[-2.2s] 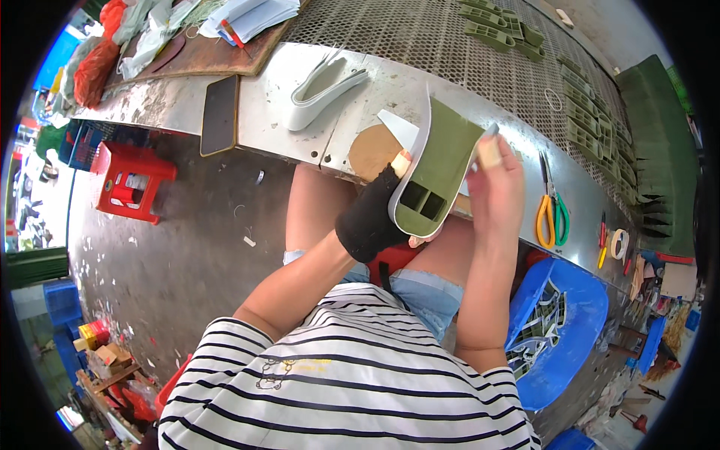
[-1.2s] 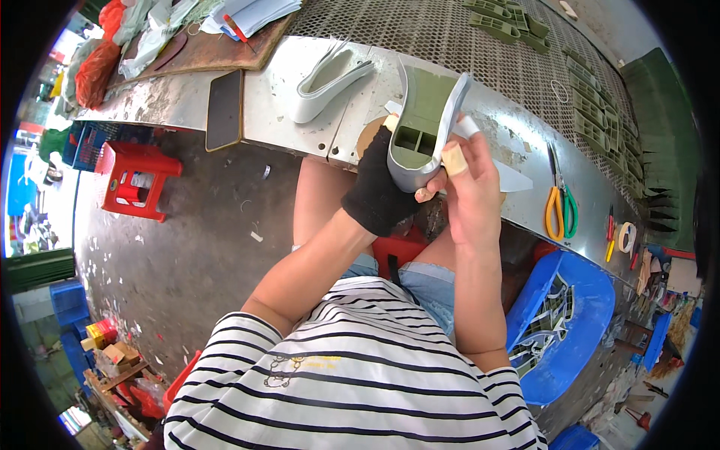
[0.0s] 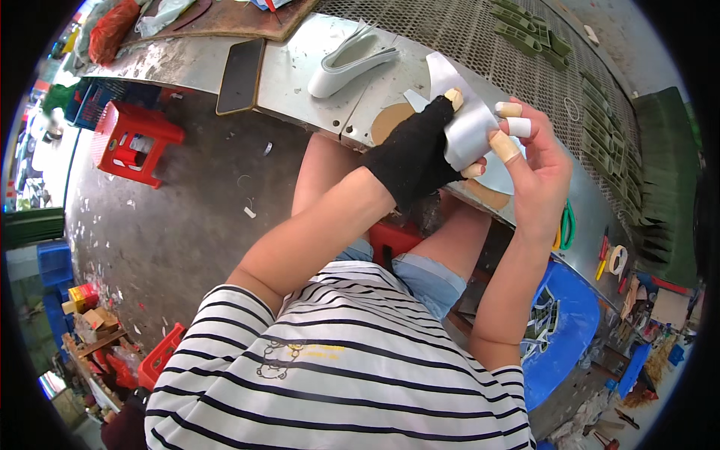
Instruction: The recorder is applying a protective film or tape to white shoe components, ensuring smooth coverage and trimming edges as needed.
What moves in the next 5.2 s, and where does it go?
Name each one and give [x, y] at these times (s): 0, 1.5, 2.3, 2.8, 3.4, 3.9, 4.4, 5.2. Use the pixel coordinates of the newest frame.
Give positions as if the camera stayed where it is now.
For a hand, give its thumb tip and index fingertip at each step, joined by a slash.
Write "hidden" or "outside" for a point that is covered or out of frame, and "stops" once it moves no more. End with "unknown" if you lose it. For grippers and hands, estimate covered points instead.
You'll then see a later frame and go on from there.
olive green plastic wedge heel: [464, 121] [453, 117] [440, 192] [460, 210] [478, 195] [474, 212] [453, 229] [442, 234]
white covering strip: [467, 129] [413, 82] [503, 165] [537, 180] [520, 153] [511, 204] [499, 256] [486, 265]
left hand: [448, 91]/[470, 109] [433, 101]/[448, 103] [415, 190]/[438, 162] [443, 191]/[462, 167] [451, 218]/[487, 158] [446, 241]/[498, 171] [427, 243]/[479, 211] [411, 240]/[468, 222]
right hand: [498, 136]/[501, 125] [505, 164]/[507, 145] [622, 193]/[597, 130] [517, 185]/[524, 165] [527, 152]/[523, 135] [532, 195]/[538, 181] [506, 218]/[507, 206] [491, 223]/[501, 219]

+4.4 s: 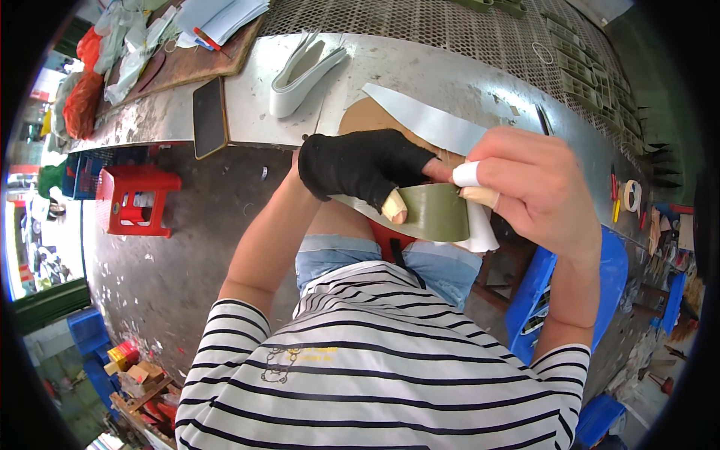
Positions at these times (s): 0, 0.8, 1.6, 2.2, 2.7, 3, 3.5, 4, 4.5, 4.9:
olive green plastic wedge heel: [428, 211] [418, 220] [417, 217] [413, 213] [409, 216] [434, 200] [442, 161] [437, 184] [424, 210] [418, 212]
white covering strip: [480, 228] [469, 241] [464, 238] [465, 234] [459, 228] [469, 194] [452, 120] [490, 173] [476, 222] [468, 222]
left hand: [400, 234]/[454, 185] [384, 235]/[446, 200] [385, 232]/[441, 199] [380, 230]/[440, 191] [371, 228]/[434, 190] [399, 218]/[431, 164] [423, 179]/[437, 125] [405, 218]/[442, 154] [389, 229]/[443, 185] [386, 231]/[436, 182]
right hand: [476, 187]/[473, 175] [461, 197]/[470, 189] [460, 195]/[458, 189] [456, 186]/[462, 176] [459, 168]/[459, 164] [486, 181]/[483, 158] [459, 169]/[478, 123] [516, 154]/[517, 128] [464, 183]/[463, 170] [458, 180]/[450, 164]

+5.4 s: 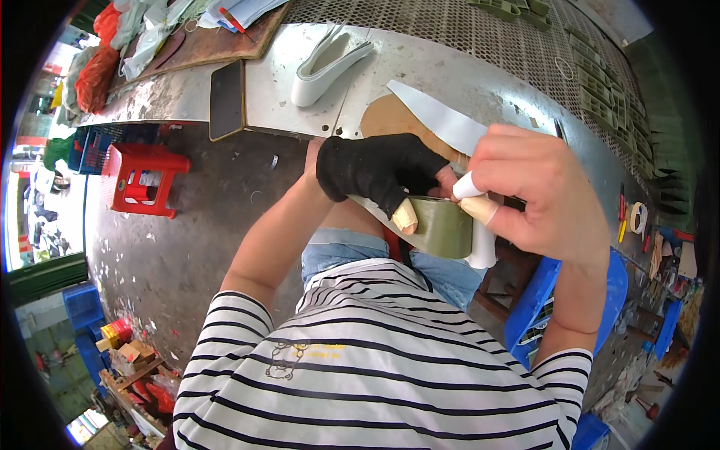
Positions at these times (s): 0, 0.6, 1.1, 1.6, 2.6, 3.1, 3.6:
olive green plastic wedge heel: [439, 226] [439, 229] [427, 220] [419, 230] [445, 206] [445, 133] [444, 121]
white covering strip: [483, 244] [485, 248] [478, 234] [465, 251] [484, 203] [470, 91] [411, 77]
left hand: [403, 240]/[450, 206] [405, 241]/[452, 209] [387, 231]/[450, 196] [359, 234]/[441, 204] [417, 221]/[451, 175] [441, 171]/[433, 101] [461, 134]/[432, 88]
right hand: [477, 201]/[469, 193] [488, 211]/[479, 196] [481, 196]/[475, 180] [474, 208]/[463, 194] [490, 174]/[486, 162] [506, 183]/[503, 169] [434, 190]/[447, 149]

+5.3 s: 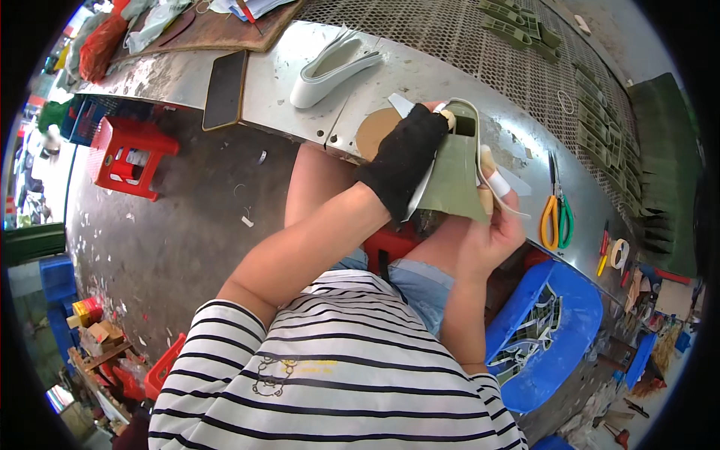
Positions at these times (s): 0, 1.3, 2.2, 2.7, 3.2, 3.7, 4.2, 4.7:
olive green plastic wedge heel: [453, 169] [432, 146] [500, 158] [484, 167] [504, 152] [493, 157] [461, 111] [457, 109]
white covering strip: [474, 115] [465, 131] [473, 161] [472, 194] [477, 150] [466, 153] [434, 119] [428, 118]
left hand: [445, 111]/[455, 112] [434, 100]/[461, 111] [447, 186]/[443, 116] [466, 219]/[462, 120] [472, 195]/[466, 123] [478, 185]/[476, 161] [451, 127]/[454, 113] [413, 102]/[450, 106]
right hand: [481, 187]/[490, 167] [598, 266]/[579, 184] [538, 184]/[534, 166] [542, 204]/[530, 173] [525, 156]/[520, 137] [517, 149]/[501, 128] [479, 176]/[489, 141] [468, 170]/[501, 139]

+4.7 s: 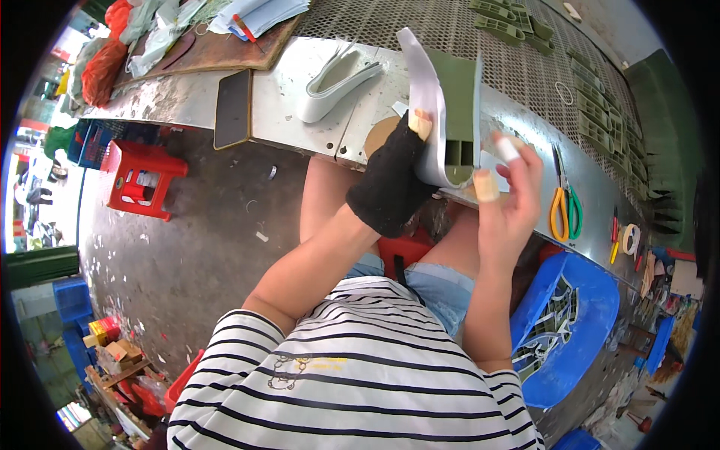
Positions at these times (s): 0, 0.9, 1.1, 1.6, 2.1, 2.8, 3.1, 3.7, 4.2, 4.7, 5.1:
olive green plastic wedge heel: [456, 112] [460, 102] [451, 109] [461, 112] [471, 114] [476, 179] [475, 189] [461, 165] [456, 133] [460, 132] [467, 146]
white covering strip: [430, 124] [441, 129] [447, 151] [448, 148] [448, 115] [455, 164] [454, 174] [437, 158] [428, 150] [432, 146] [452, 147]
left hand: [414, 110]/[449, 110] [421, 103]/[451, 102] [414, 102]/[450, 96] [426, 107]/[451, 105] [442, 119]/[448, 108] [452, 167]/[460, 154] [450, 184]/[460, 174] [428, 163]/[441, 155] [423, 121]/[442, 123] [427, 126]/[443, 123] [409, 120]/[429, 100]
right hand: [471, 170]/[500, 137] [478, 140]/[480, 109] [485, 149]/[489, 117] [466, 146]/[476, 116] [475, 141]/[474, 116] [489, 142]/[491, 118] [482, 131]/[486, 115] [479, 138]/[484, 110] [450, 168]/[474, 120] [435, 180]/[472, 123] [505, 147]/[516, 132]

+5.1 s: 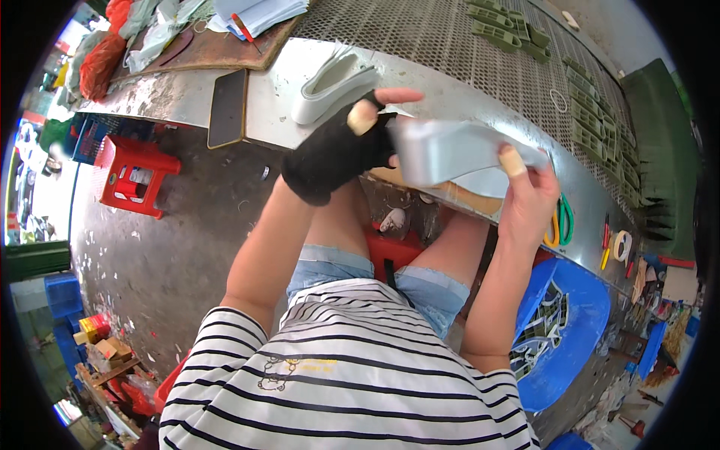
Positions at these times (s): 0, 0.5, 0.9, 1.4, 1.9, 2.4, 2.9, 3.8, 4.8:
olive green plastic wedge heel: [456, 152] [418, 122] [419, 134] [422, 134] [418, 129] [450, 116] [425, 135] [399, 223] [438, 184]
white covering strip: [441, 153] [417, 107] [393, 123] [397, 111] [398, 101] [431, 85] [405, 120] [420, 234] [465, 131]
left hand: [398, 126]/[419, 106] [426, 140]/[404, 95] [380, 109]/[411, 105] [374, 93]/[432, 97] [372, 89]/[431, 94] [425, 138]/[421, 166] [391, 88]/[429, 108] [429, 205]/[454, 178] [441, 146]/[458, 119]
right hand: [494, 153]/[505, 139] [449, 172]/[450, 164] [496, 132]/[486, 122] [460, 158]/[427, 178] [439, 179]/[424, 201] [458, 173]/[456, 194] [442, 193]/[440, 209] [443, 183]/[442, 186] [461, 163]/[456, 140]

